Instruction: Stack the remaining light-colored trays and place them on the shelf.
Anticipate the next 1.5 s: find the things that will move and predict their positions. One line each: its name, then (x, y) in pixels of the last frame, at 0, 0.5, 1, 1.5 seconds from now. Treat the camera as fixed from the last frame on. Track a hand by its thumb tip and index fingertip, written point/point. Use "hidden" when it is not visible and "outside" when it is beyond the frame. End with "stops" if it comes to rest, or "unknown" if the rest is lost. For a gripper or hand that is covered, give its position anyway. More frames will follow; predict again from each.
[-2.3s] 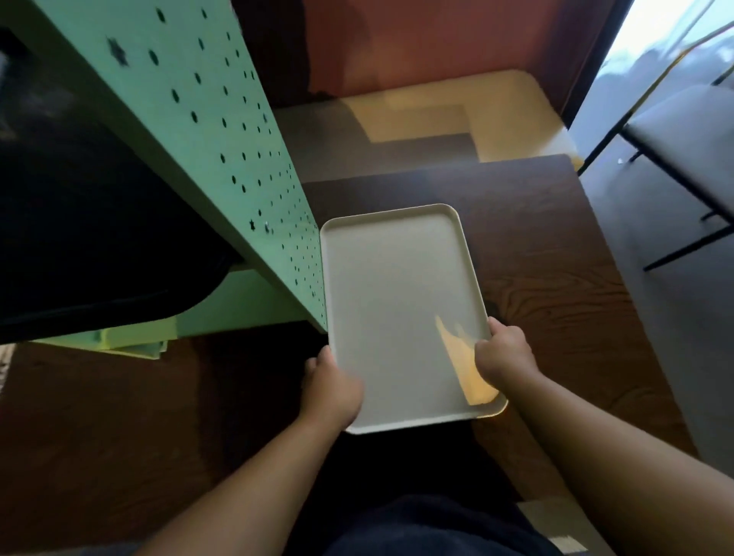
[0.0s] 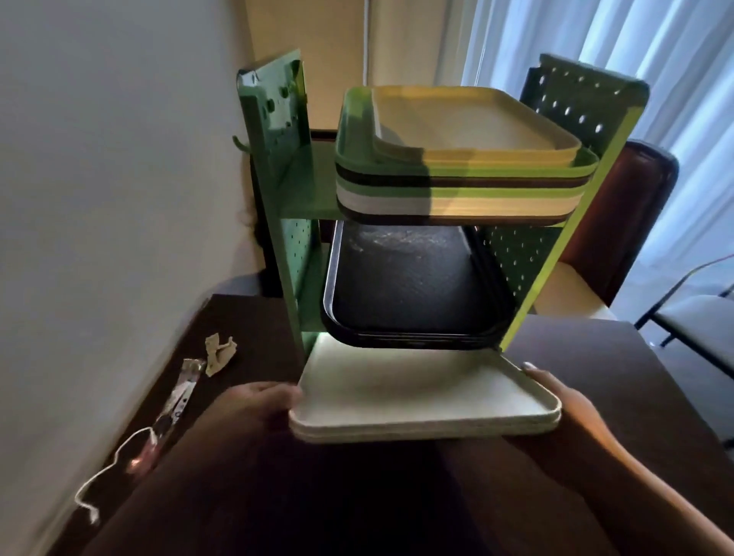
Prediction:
stack of off-white trays: (422, 376) (397, 386) (396, 371) (396, 371)
left hand: (316, 406)/(325, 417) (332, 443)/(329, 399) (389, 445)/(388, 390) (485, 417)/(477, 396)
right hand: (517, 367)/(501, 382) (472, 456)/(457, 436) (463, 432)/(452, 430) (502, 398)/(497, 398)

